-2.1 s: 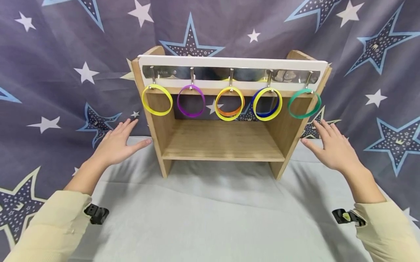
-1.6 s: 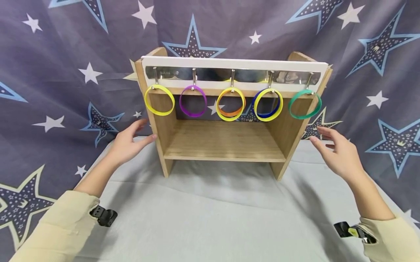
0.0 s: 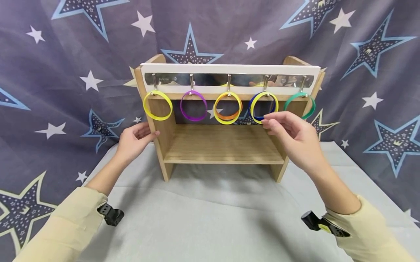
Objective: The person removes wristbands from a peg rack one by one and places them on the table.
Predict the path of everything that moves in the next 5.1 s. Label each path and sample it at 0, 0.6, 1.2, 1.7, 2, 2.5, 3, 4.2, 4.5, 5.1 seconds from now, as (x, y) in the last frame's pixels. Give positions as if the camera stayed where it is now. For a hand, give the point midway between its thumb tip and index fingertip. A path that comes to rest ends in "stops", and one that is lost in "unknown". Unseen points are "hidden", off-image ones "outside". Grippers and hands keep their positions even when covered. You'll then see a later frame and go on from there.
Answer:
right hand: (262, 121) (240, 119) (211, 117) (190, 119) (179, 119) (171, 117) (166, 114) (161, 109) stops

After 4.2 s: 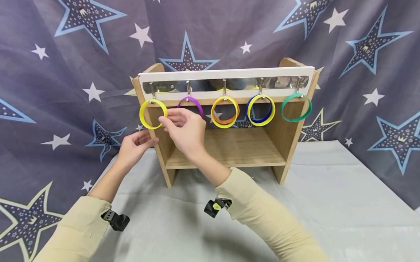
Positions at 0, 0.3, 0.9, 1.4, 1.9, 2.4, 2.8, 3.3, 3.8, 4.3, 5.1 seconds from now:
yellow wristband: (154, 114) (154, 114) (150, 111) (154, 130) (158, 149) (161, 160) (163, 165) (163, 171) (161, 182) (162, 194) (163, 206)
right hand: (159, 115) (159, 114) (158, 112) (163, 128) (167, 144) (170, 155) (172, 160) (171, 166) (168, 175) (167, 186) (167, 198)

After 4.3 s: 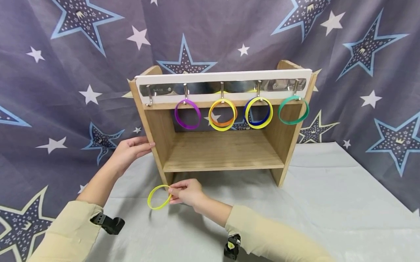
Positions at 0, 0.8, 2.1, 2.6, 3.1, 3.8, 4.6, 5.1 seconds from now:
yellow wristband: (159, 197) (161, 210) (163, 213) stops
right hand: (164, 189) (165, 201) (171, 202) (176, 186) (179, 170) (182, 149) (189, 134) (190, 131)

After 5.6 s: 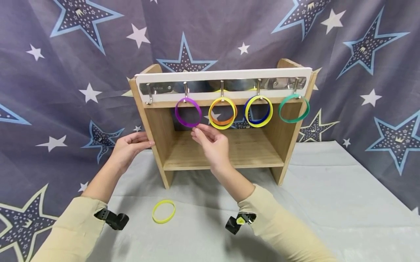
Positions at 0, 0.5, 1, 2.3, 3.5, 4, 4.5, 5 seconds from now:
purple wristband: (188, 113) (188, 114) (185, 114) (177, 140) (178, 169) (181, 181) (184, 190) (185, 198)
right hand: (191, 128) (191, 125) (190, 125) (184, 139) (185, 165) (186, 175) (189, 185) (189, 192)

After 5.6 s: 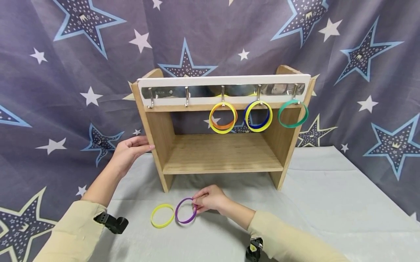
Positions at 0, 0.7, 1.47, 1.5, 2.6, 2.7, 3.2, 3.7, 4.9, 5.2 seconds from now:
right hand: (188, 201) (191, 204) (196, 196) (196, 195) (210, 168) (211, 166) (218, 150) (228, 132) (224, 128) (224, 126)

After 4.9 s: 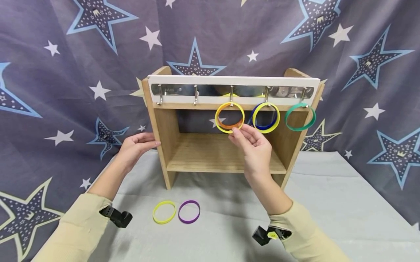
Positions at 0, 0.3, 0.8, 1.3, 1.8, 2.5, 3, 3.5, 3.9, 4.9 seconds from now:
yellow wristband: (230, 118) (229, 116) (226, 125) (223, 140) (223, 150) (223, 164) (220, 175) (218, 184) (214, 193) (211, 211)
right hand: (231, 128) (232, 126) (232, 133) (230, 140) (230, 147) (229, 160) (226, 171) (223, 180) (220, 188) (216, 206)

